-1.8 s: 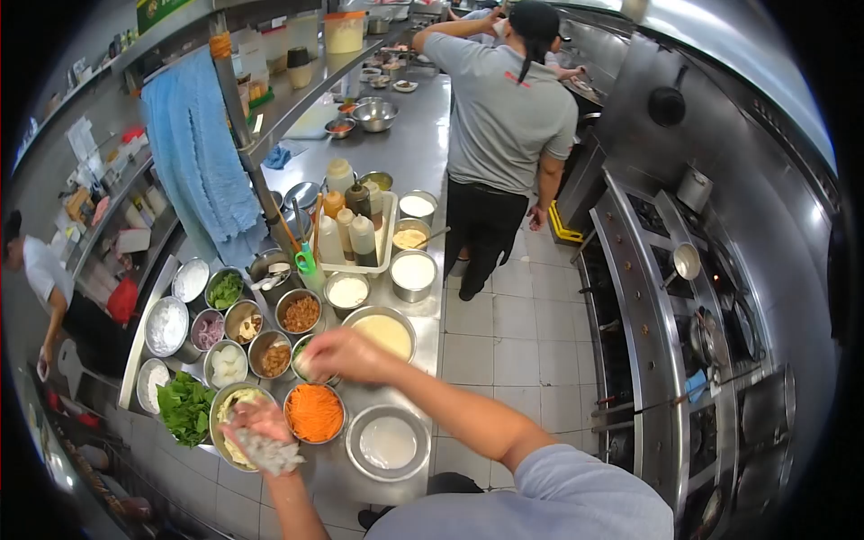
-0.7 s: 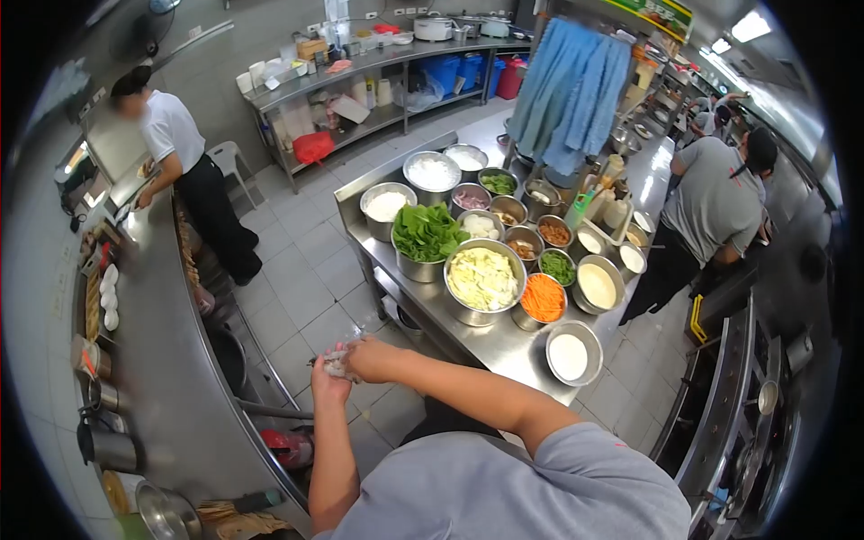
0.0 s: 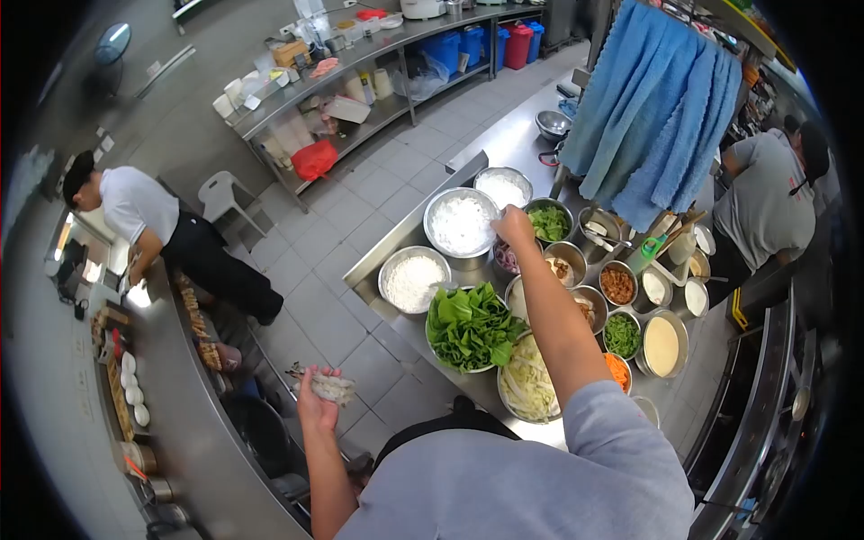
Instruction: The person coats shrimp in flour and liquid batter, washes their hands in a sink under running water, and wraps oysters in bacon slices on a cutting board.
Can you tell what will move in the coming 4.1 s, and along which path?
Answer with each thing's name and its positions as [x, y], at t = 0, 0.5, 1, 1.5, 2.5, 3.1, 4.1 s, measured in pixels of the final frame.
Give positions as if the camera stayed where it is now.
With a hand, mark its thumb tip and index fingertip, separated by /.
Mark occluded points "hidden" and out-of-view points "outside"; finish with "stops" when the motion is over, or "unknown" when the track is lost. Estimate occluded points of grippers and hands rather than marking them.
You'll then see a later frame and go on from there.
bunch of raw shrimp: [328, 387] [305, 267] [321, 207] [325, 201] [359, 181] [423, 199] [425, 196]
wide steel bowl of white starch: [462, 223] [508, 187] stops
left hand: [307, 366]/[317, 364] [292, 248]/[302, 249] [320, 189]/[329, 192] [327, 183]/[335, 187] [370, 165]/[379, 169] [437, 196]/[445, 208] [411, 158]/[424, 154]
right hand: [492, 218]/[504, 213] [515, 200]/[516, 207] [461, 241]/[476, 222] [446, 241]/[456, 218] [456, 234]/[466, 210] [472, 170]/[469, 172] [446, 199]/[452, 189]

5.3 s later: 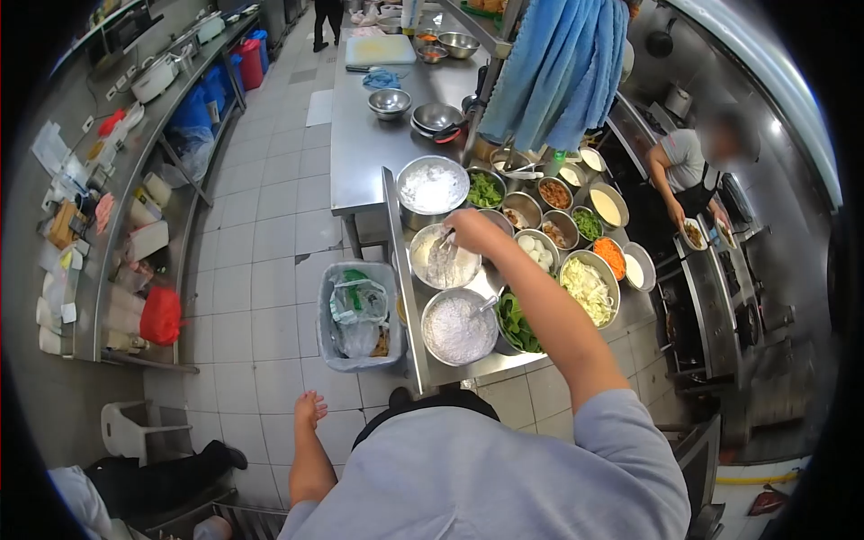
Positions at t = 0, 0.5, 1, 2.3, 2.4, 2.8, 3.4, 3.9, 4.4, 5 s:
left hand: [314, 386]/[314, 387] [332, 372]/[332, 372] [328, 368]/[328, 368] [435, 219]/[430, 200] [437, 221]/[433, 201] [438, 220]/[434, 203] [433, 219]/[428, 207] stops
right hand: [460, 230]/[447, 224] [455, 273]/[444, 269] [457, 245]/[445, 241] [616, 206]/[624, 200] [607, 205]/[616, 200] [593, 198]/[598, 207] [605, 192]/[608, 192] [606, 189]/[601, 193] [592, 211]/[598, 208] [593, 209]/[596, 213]

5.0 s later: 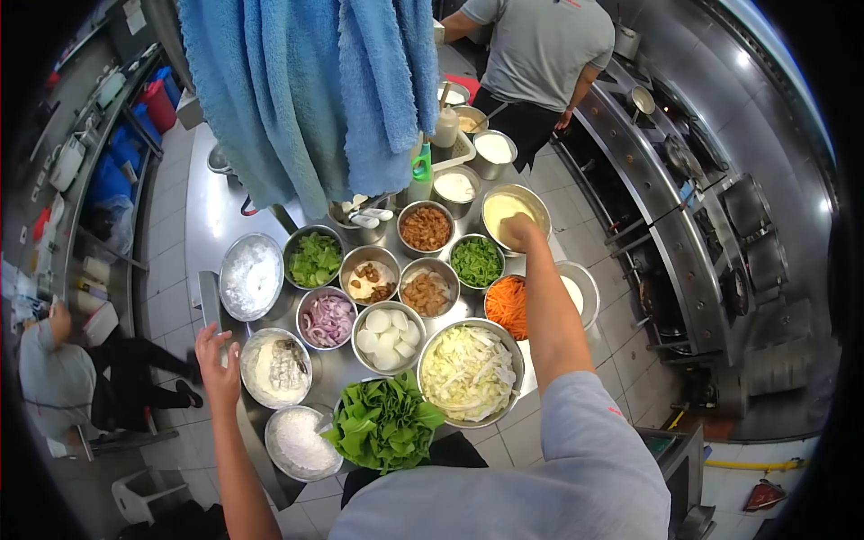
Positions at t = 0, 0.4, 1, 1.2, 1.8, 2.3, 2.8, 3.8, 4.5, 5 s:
left hand: [234, 345]/[228, 335] [233, 345]/[228, 335] [233, 344]/[228, 336] [232, 345]/[226, 336] [231, 345]/[226, 336] [231, 345]/[226, 335] [231, 345]/[226, 336] [227, 344]/[221, 333] [292, 372]/[280, 347] [301, 375]/[300, 353]
right hand: [500, 221]/[509, 222] [501, 209]/[502, 193] [508, 207]/[507, 198] [505, 205]/[515, 199] [524, 187]/[525, 174] [493, 224]/[506, 213] [501, 200]/[505, 190] [509, 225]/[515, 220] [514, 212]/[515, 208] [512, 217]/[511, 211]

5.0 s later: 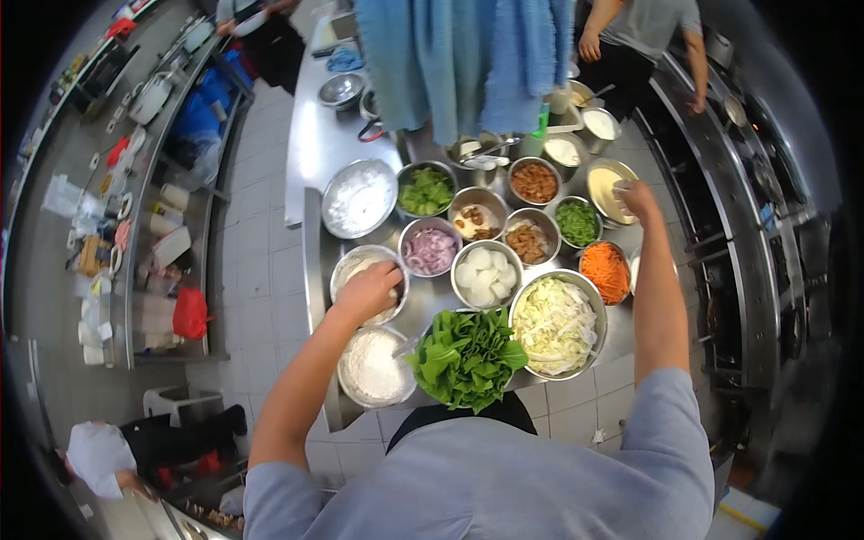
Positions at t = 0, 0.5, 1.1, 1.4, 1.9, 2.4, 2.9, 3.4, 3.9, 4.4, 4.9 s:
bunch of raw shrimp: [378, 281] hidden hidden hidden [376, 290] [367, 295] [369, 299] [371, 293] [458, 252] [617, 193] [640, 190]
left hand: [393, 297]/[398, 275] [399, 292]/[400, 282] [383, 276]/[391, 269] [384, 273]/[387, 269] [363, 270]/[365, 267] [340, 287]/[340, 275] [335, 297]/[330, 286] [338, 289]/[332, 278] [415, 245]/[404, 227] [594, 175]/[588, 160] [628, 192]/[626, 189]
right hand: [613, 188]/[613, 183] [607, 203]/[613, 190] [621, 170]/[626, 160] [602, 200]/[610, 194] [623, 174]/[625, 164] [609, 182]/[605, 178] [611, 182]/[610, 174] [608, 189]/[604, 187] [616, 199]/[604, 182] [618, 193]/[611, 184] [634, 168]/[628, 160]

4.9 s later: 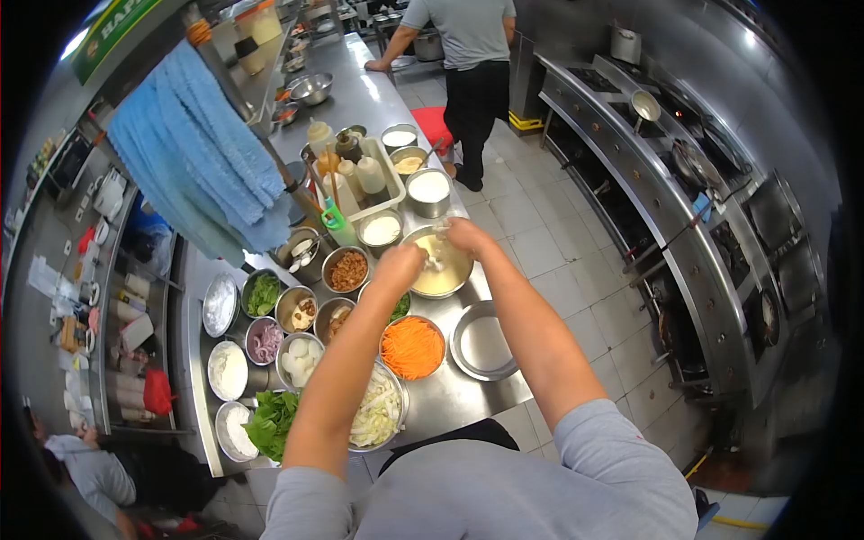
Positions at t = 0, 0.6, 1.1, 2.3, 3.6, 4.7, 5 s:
bunch of raw shrimp: [429, 256] [434, 257] [439, 251] [432, 247] [445, 241] hidden hidden
left hand: [419, 262]/[421, 258] [419, 249]/[422, 250] [431, 244]/[435, 244] [422, 234]/[424, 232] [435, 229]/[441, 225] [288, 346]/[295, 334] [318, 333]/[328, 322]
right hand: [442, 229]/[443, 220] [444, 233]/[442, 226] [442, 227]/[440, 229] [438, 216]/[440, 220] [450, 230]/[442, 227] [433, 219]/[431, 212] [447, 242]/[441, 240]

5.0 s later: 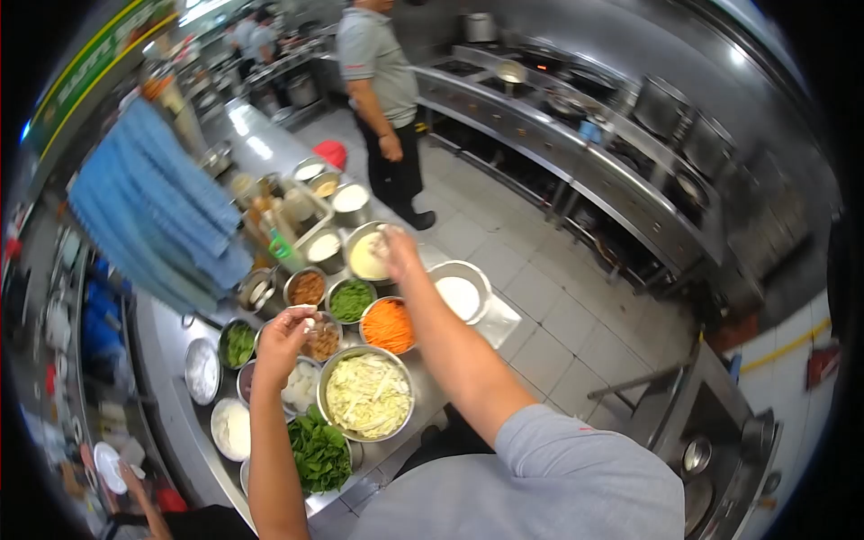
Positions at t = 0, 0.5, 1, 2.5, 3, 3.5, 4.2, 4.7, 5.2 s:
left hand: [310, 320]/[314, 308] [594, 310]/[594, 317] [726, 426]/[722, 430] [734, 462]/[732, 468] [740, 458]/[738, 465] [750, 462]/[741, 472] [747, 471]/[744, 474] [753, 465]/[748, 469] [751, 456]/[750, 460]
right hand: [384, 223]/[379, 224] [644, 370]/[640, 378] [721, 484]/[715, 485] [732, 473]/[734, 470] [743, 459]/[743, 458] [745, 460]/[739, 464] [752, 469]/[750, 468] [753, 470]/[752, 466] [760, 463]/[758, 465]

